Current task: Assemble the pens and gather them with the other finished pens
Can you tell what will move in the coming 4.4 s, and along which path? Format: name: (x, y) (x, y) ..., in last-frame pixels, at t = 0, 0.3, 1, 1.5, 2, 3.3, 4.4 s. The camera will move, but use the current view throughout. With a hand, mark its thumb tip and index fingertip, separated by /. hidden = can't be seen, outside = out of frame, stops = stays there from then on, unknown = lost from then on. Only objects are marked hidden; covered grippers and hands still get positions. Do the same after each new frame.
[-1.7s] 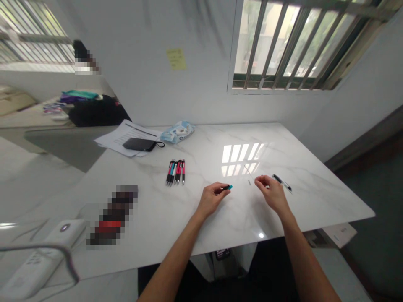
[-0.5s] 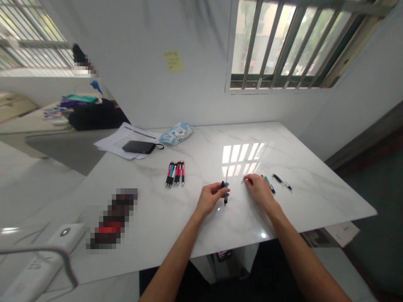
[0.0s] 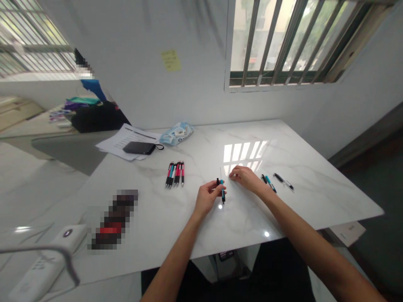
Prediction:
teal pen barrel: (223, 191) (223, 192) (226, 194) (226, 193) (227, 194) (215, 179) (214, 180)
black pen grip section: (218, 182) (218, 183) (224, 186) (224, 186) (234, 166) (227, 176) (224, 177)
thin pen refill: (221, 173) (221, 174) (229, 177) (228, 180) (230, 178) hidden hidden
left hand: (225, 184)/(224, 182) (225, 184)/(224, 183) (230, 191)/(229, 189) (230, 190)/(229, 189) (230, 191)/(228, 187) (217, 180)/(218, 179) (218, 181)/(218, 179)
right hand: (234, 178)/(229, 178) (229, 171)/(227, 170) (233, 168)/(231, 161) (229, 178)/(227, 171) (237, 164)/(235, 164) (224, 179)/(223, 175) (225, 178)/(228, 179)

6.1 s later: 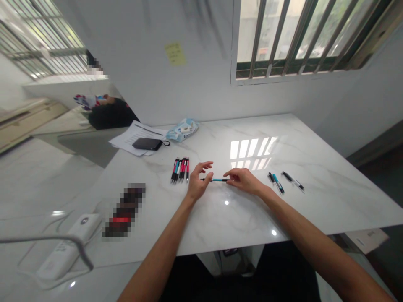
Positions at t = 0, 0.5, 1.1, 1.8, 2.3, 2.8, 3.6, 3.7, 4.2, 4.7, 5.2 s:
teal pen barrel: (216, 180) (198, 169) (186, 174) (188, 170) stops
black pen grip section: (226, 180) (205, 174) hidden hidden hidden (190, 177) stops
black pen grip section: (271, 177) (271, 177) (271, 177) (271, 177) (270, 174) (248, 178) (222, 182) stops
silver pen tip: hidden hidden hidden hidden hidden hidden (244, 174) (236, 179) (229, 182) stops
left hand: (212, 173)/(213, 164) (168, 171)/(164, 166) (175, 171)/(172, 164) (191, 168)/(192, 160) (206, 174)/(210, 168) (241, 185)/(239, 174) (223, 184)/(224, 181) stops
right hand: (227, 182)/(224, 179) (208, 176)/(205, 168) (189, 178)/(191, 173) (278, 172)/(271, 162) (271, 176)/(265, 171) (249, 177)/(250, 173) (245, 175)/(246, 171) (237, 179)/(238, 174) (229, 183)/(230, 178) stops

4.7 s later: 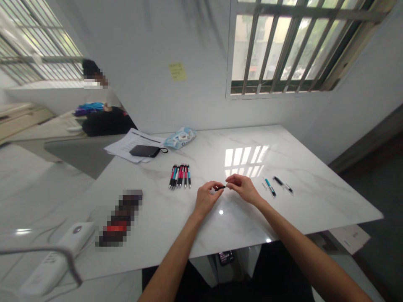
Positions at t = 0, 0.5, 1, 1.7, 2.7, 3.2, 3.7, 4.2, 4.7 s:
black pen grip section: (220, 187) (220, 188) (223, 187) (223, 187) (223, 188) (224, 188) (221, 189) (223, 187) (227, 206)
silver pen tip: (227, 186) (226, 187) (227, 186) (228, 186) (227, 187) (227, 188) (227, 190) (227, 188) (234, 207)
left hand: (223, 189)/(223, 187) (223, 189)/(224, 187) (223, 188)/(223, 188) (223, 188)/(223, 188) (224, 188)/(224, 189) (224, 189)/(224, 189) (225, 190)/(224, 189) (225, 187)/(222, 185) (216, 182)/(217, 180)
right hand: (226, 185)/(226, 182) (226, 186)/(227, 184) (228, 186)/(228, 185) (228, 186)/(230, 184) (228, 188)/(227, 187) (227, 189)/(227, 187) (228, 189)/(229, 194) (227, 187)/(230, 196) (236, 198)/(234, 192)

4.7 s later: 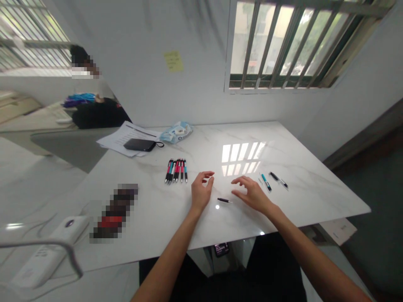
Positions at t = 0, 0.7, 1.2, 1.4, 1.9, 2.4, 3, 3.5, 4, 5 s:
black pen grip section: (224, 200) (225, 187) (224, 174) (221, 175) (225, 179) (221, 175) (224, 178) (225, 181) (220, 177) (228, 181)
teal pen barrel: (266, 182) (266, 182) (266, 182) (268, 179) (229, 185) (225, 180) (225, 181) (228, 180) (224, 175) (230, 183)
small white pen clicker: (259, 180) (259, 180) (259, 180) (259, 180) (259, 180) (260, 179) (235, 171) (233, 178) (233, 179) (235, 181)
left hand: (213, 177)/(214, 174) (227, 184)/(225, 184) (228, 178)/(227, 174) (226, 180)/(224, 174) (229, 184)/(230, 181) (224, 179)/(224, 176) (227, 182)/(227, 179) (229, 184)/(229, 181) (225, 179)/(223, 176) (231, 186)/(231, 183)
right hand: (232, 192)/(231, 187) (228, 188)/(227, 186) (274, 191)/(259, 171) (270, 186)/(258, 170) (231, 196)/(224, 175) (265, 182)/(264, 179) (239, 173)/(234, 173) (234, 177)/(228, 176) (229, 209)/(229, 194) (235, 183)/(234, 181)

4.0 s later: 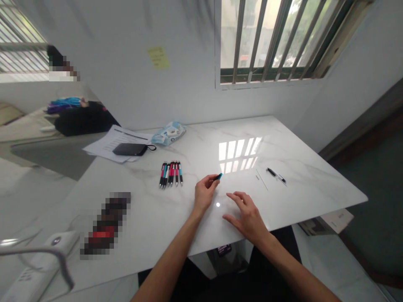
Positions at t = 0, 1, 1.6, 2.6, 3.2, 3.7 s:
black pen grip section: (216, 179) (224, 183) (224, 186) (223, 182) (222, 182) (217, 177)
teal pen barrel: (219, 177) (225, 185) (226, 186) (225, 184) (223, 185) (220, 183)
thin pen refill: (262, 180) (262, 180) (262, 180) (254, 164) (229, 173) (222, 168)
left hand: (221, 180)/(219, 177) (228, 187)/(228, 184) (230, 189)/(229, 185) (227, 186)/(226, 182) (227, 185)/(225, 182) (222, 181)/(220, 178)
right hand: (227, 211)/(226, 196) (231, 185)/(231, 182) (231, 182)/(231, 182) (253, 171)/(251, 171) (233, 180)/(232, 175) (247, 170)/(242, 169)

